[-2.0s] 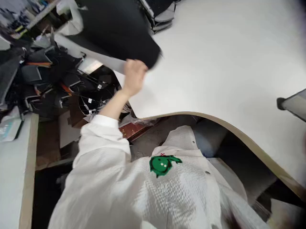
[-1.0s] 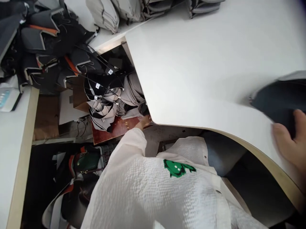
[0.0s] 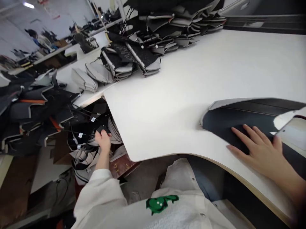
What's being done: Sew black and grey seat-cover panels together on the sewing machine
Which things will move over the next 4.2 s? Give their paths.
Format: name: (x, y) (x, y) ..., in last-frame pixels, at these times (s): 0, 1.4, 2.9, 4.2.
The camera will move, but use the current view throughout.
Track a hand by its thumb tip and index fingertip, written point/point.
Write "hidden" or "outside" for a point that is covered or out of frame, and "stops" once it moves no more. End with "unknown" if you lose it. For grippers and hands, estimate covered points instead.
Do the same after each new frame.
black seat-cover panel with grey backing: hidden (287, 177) outside outside
left hand: (110, 126)/(113, 127) (259, 150)/(287, 157) outside outside

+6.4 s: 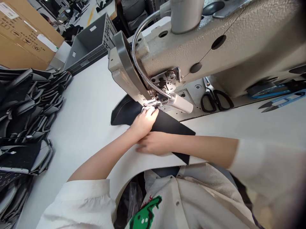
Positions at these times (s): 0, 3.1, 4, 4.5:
black seat-cover panel with grey backing: (155, 124) (129, 86) (114, 108) (118, 148)
left hand: (149, 117)/(157, 110) (149, 108)/(151, 106) (136, 125)/(125, 116) (138, 155)/(125, 133)

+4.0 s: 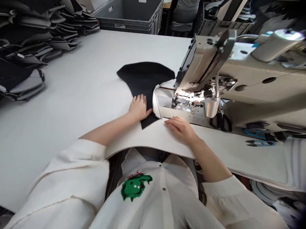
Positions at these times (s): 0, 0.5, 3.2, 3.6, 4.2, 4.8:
black seat-cover panel with grey backing: (142, 84) (130, 119) (153, 143) (149, 145) (166, 147) (169, 146)
rounded grey fabric panel: hidden hidden hidden (144, 126) (157, 112) (159, 107)
left hand: (152, 109)/(146, 96) (143, 133)/(139, 110) (152, 131)/(153, 117) (132, 124)/(130, 126) (157, 104)/(154, 101) (160, 121)/(173, 113)
right hand: (168, 125)/(163, 123) (162, 123)/(153, 121) unknown

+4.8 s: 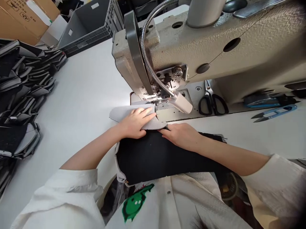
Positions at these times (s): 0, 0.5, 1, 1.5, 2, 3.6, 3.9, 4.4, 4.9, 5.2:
black seat-cover panel with grey backing: (160, 154) (158, 153) (159, 155) (157, 147) (157, 141) (158, 138) (152, 133) (144, 130) (139, 128) (136, 125)
rounded grey fabric panel: (136, 116) (138, 115) (136, 116) (136, 110) (134, 104) (127, 94) (125, 86) (127, 79) (128, 72) (130, 67)
left hand: (143, 130)/(154, 115) (147, 126)/(156, 111) (146, 127)/(154, 114) (146, 120)/(156, 110) (144, 113)/(155, 110) (153, 112)/(157, 111) (150, 108)/(155, 106) (150, 107)/(154, 108) (151, 106)/(154, 107) (151, 101)/(155, 100)
right hand: (164, 135)/(161, 131) (167, 131)/(162, 127) (167, 132)/(165, 129) (168, 126)/(164, 122) (165, 122)/(161, 120) (167, 123)/(160, 123) (165, 122)/(157, 119) (156, 125)/(151, 119) (154, 123)/(148, 117) (152, 120)/(147, 113)

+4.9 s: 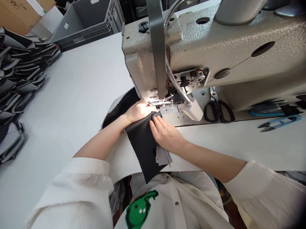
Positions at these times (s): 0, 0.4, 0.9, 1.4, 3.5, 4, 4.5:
black seat-cover panel with grey backing: (142, 135) (138, 130) (138, 132) (136, 133) (119, 179) stops
rounded grey fabric panel: (130, 71) (130, 66) (133, 74) (131, 74) (110, 121) stops
white binding strip: hidden hidden hidden hidden hidden (168, 159) (172, 179)
left hand: (153, 109)/(157, 111) (153, 105)/(158, 103) (151, 105)/(154, 107) (142, 93)/(144, 89) unknown

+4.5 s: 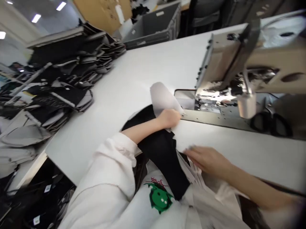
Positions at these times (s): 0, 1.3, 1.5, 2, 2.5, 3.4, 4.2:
black seat-cover panel with grey backing: (160, 146) (194, 162) (193, 158) (192, 157) (193, 156) (195, 151) (210, 145)
rounded grey fabric panel: (164, 102) (171, 114) (171, 113) (169, 114) (169, 113) (172, 111) (183, 105)
white binding strip: (201, 169) (193, 123) (194, 122) (193, 122) (192, 122) (193, 118) (202, 115)
left hand: (176, 118)/(176, 121) (173, 129)/(183, 119) (181, 130)/(184, 118) (184, 126)/(186, 117) (184, 126)/(187, 118) (187, 123)/(190, 115) (194, 130)/(196, 118)
right hand: (187, 151)/(182, 149) (195, 129)/(190, 118) (201, 128)/(191, 116) (200, 128)/(190, 116) (200, 126)/(192, 120) (199, 124)/(191, 120) (204, 112)/(207, 117)

